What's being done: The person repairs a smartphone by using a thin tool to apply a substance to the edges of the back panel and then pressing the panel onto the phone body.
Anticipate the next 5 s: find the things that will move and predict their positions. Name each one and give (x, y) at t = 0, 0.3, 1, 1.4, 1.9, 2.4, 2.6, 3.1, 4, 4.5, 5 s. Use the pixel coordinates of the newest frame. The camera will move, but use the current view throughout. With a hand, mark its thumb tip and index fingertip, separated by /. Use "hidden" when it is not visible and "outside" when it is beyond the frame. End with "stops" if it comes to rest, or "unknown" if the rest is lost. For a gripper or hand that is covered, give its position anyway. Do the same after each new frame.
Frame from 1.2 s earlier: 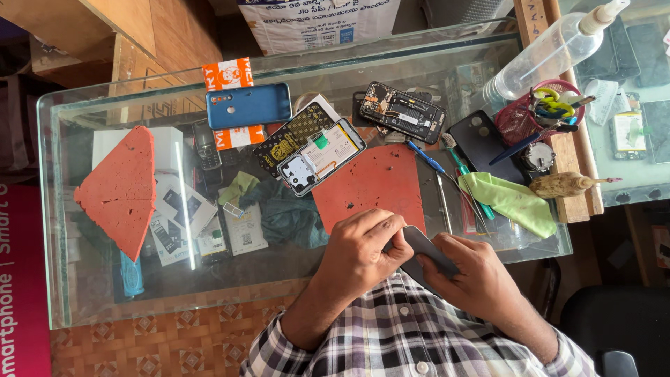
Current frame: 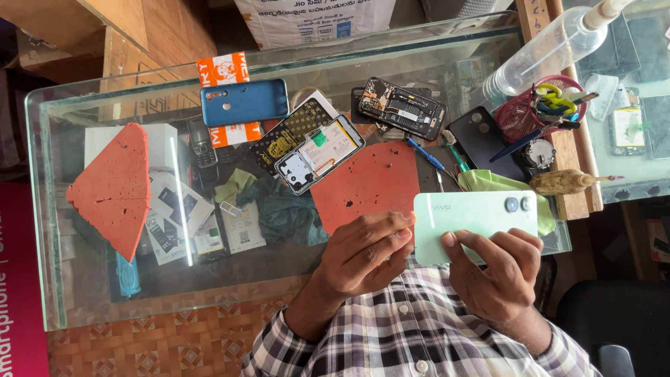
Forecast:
mint green phone back panel with gray inner side: (475, 226) (482, 227) (415, 253) (415, 260) (419, 260) (418, 259) (419, 257) (418, 257) (406, 222) (361, 218) (360, 218)
thin metal tool: (440, 184) (440, 184) (440, 184) (440, 184) (440, 184) (440, 184) (440, 184) (440, 184) (440, 184) (439, 182) (413, 221)
left hand: (409, 242)/(404, 231) (412, 242)/(409, 237) (405, 222)/(406, 215) (402, 227)/(403, 220) (406, 225)/(403, 222) (408, 227)/(411, 218) (410, 221)/(407, 214) (408, 212)/(402, 207) (388, 202)/(377, 189) (374, 193)/(373, 183) (394, 228)/(387, 207)
right hand: (450, 241)/(447, 242) (449, 239)/(451, 249) (418, 248)/(422, 238) (415, 258)/(418, 249) (418, 255)/(419, 244) (420, 254)/(421, 244) (419, 251)/(421, 241) (419, 250)/(419, 241) (412, 224)/(412, 214) (442, 193)/(451, 195) (421, 231)/(404, 202)

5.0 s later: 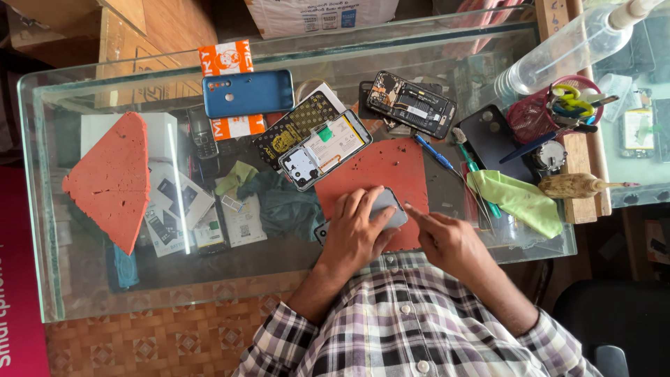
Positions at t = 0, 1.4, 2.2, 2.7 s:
thin metal tool: (427, 234) (418, 226) (418, 226) (419, 220)

